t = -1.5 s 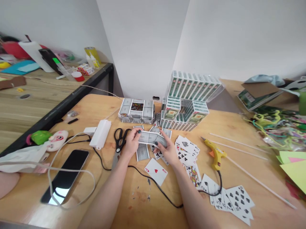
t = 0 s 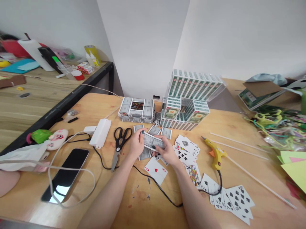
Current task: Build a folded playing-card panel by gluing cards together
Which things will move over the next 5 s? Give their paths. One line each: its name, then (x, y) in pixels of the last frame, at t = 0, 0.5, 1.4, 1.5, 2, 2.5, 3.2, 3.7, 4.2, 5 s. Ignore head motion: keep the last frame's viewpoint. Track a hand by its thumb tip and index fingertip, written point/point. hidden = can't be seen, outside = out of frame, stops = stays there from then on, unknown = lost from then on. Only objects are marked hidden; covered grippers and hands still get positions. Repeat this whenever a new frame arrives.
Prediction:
long folded playing-card strip: (151, 141) (151, 142) (152, 142) (152, 142) (151, 141) (152, 141) (152, 137) (147, 133) (144, 132) (143, 131)
clubs playing card: (157, 155) (157, 155) (157, 155) (157, 155) (157, 155) (157, 155) (157, 155) (155, 148) (156, 141) (154, 145)
left hand: (142, 133)/(146, 129) (145, 133)/(146, 130) (146, 135)/(146, 133) (147, 135)/(146, 132) (146, 135)/(146, 132) (147, 135)/(147, 132) (143, 135)/(144, 128) (139, 129)/(135, 124) (136, 129)/(133, 124) (135, 128)/(132, 124)
right hand: (155, 145)/(155, 138) (155, 145)/(154, 138) (155, 144)/(155, 138) (155, 143)/(155, 137) (155, 143)/(156, 138) (156, 143)/(156, 138) (158, 140)/(161, 131) (162, 140)/(163, 138) (153, 145)/(160, 133) (150, 149)/(157, 135)

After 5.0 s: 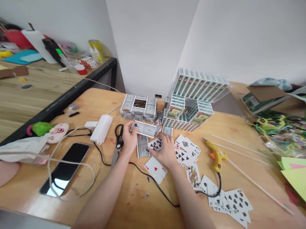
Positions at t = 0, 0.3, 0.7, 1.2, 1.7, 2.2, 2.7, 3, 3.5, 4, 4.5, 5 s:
clubs playing card: (156, 144) (156, 145) (158, 153) stops
folded gray-backed playing card: (167, 131) (167, 131) (167, 131) (167, 131) (164, 132) (161, 134) (159, 137) stops
left hand: (136, 126)/(134, 122) (136, 126)/(134, 122) (136, 126)/(133, 122) (136, 126)/(133, 122) (136, 126)/(133, 122) (146, 129)/(133, 119) (145, 130)/(133, 119) (146, 130)/(134, 119) (146, 130)/(134, 120) (144, 129)/(136, 120) (145, 130)/(136, 120) (147, 132)/(137, 121)
right hand: (151, 148)/(158, 134) (152, 148)/(159, 133) (162, 142)/(159, 143) (170, 134)/(171, 137) (167, 135)/(169, 138) (162, 139)/(164, 130) (161, 141)/(159, 132) stops

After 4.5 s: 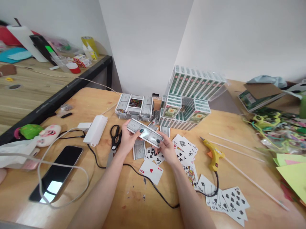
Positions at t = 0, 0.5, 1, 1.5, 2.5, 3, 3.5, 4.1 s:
folded gray-backed playing card: (165, 132) (165, 132) (165, 132) (165, 132) (165, 132) (164, 132) (164, 131) (159, 134)
left hand: (142, 130)/(132, 120) (143, 132)/(133, 121) (145, 133)/(135, 122) (145, 133)/(135, 122) (141, 130)/(129, 120) (140, 129)/(127, 120) (139, 129)/(127, 120) (134, 127)/(120, 120)
right hand: (158, 141)/(156, 133) (158, 142)/(155, 133) (157, 141)/(155, 132) (157, 141)/(155, 131) (161, 138)/(163, 128) (162, 137)/(168, 131) (156, 140)/(157, 133) (159, 140)/(156, 139)

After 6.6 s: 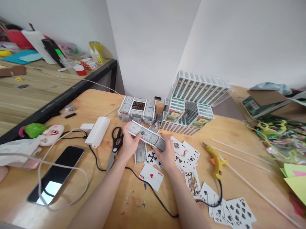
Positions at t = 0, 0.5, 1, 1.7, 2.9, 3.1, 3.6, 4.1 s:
long folded playing-card strip: (143, 133) (146, 136) (147, 137) (153, 134) (151, 138) (151, 139) (159, 136) (158, 135)
long folded playing-card strip: (141, 150) (141, 150) (141, 150) (141, 150) (143, 147) (143, 146) (144, 145) (142, 151)
left hand: (142, 133)/(131, 122) (144, 135)/(136, 124) (146, 136)/(138, 125) (148, 136)/(149, 135) (145, 134)/(142, 141) (146, 135)/(143, 143) (138, 133)/(142, 134) (147, 140)/(147, 141)
right hand: (155, 146)/(161, 135) (153, 148)/(158, 138) (151, 149)/(158, 136) (157, 143)/(158, 142) (155, 145)/(154, 148) (155, 145)/(154, 147) (164, 140)/(163, 136) (165, 142)/(165, 136)

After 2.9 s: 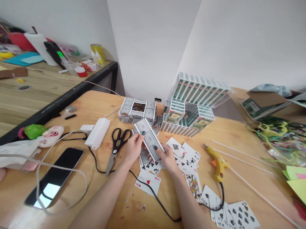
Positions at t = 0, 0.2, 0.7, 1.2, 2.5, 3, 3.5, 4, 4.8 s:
long folded playing-card strip: (151, 140) (152, 140) (159, 137) (158, 136) (165, 138) stops
long folded playing-card strip: (143, 148) (143, 147) (144, 146) (142, 153) (139, 146) (144, 154) (143, 152) (144, 153) (142, 159)
folded gray-backed playing card: hidden hidden hidden hidden (158, 151) (161, 143) (162, 142) (163, 142) (161, 147)
left hand: (145, 135)/(143, 143) (146, 136)/(143, 144) (138, 134)/(142, 136) (147, 142)/(148, 142) (143, 137)/(138, 125) (150, 142)/(145, 127) (150, 141)/(150, 136) (150, 141)/(151, 136) (150, 142)/(151, 141)
right hand: (156, 147)/(154, 150) (156, 146)/(154, 149) (165, 142)/(164, 138) (166, 144)/(166, 138) (158, 151)/(159, 152) (162, 144)/(166, 140) (163, 143)/(163, 145) (164, 142)/(164, 143) (162, 146)/(164, 149)

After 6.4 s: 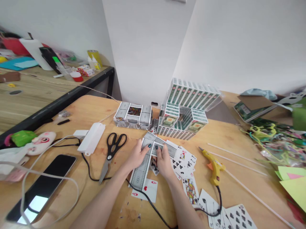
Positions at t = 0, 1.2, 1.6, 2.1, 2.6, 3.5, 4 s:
long folded playing-card strip: (142, 165) (142, 164) (141, 164) (143, 164) (140, 166) (141, 166) (140, 155)
folded gray-backed playing card: (158, 149) (158, 150) (158, 149) (159, 150) (157, 151) (157, 151) (156, 141)
left hand: (148, 146)/(148, 145) (150, 146)/(146, 146) (148, 145)/(147, 145) (149, 146)/(149, 144) (146, 145)/(147, 143) (147, 145)/(147, 143) (144, 141)/(145, 142)
right hand: (157, 146)/(157, 149) (157, 147)/(157, 151) (155, 146)/(156, 151) (156, 148)/(161, 150) (154, 149)/(162, 153) (155, 149)/(161, 153) (162, 149)/(161, 151)

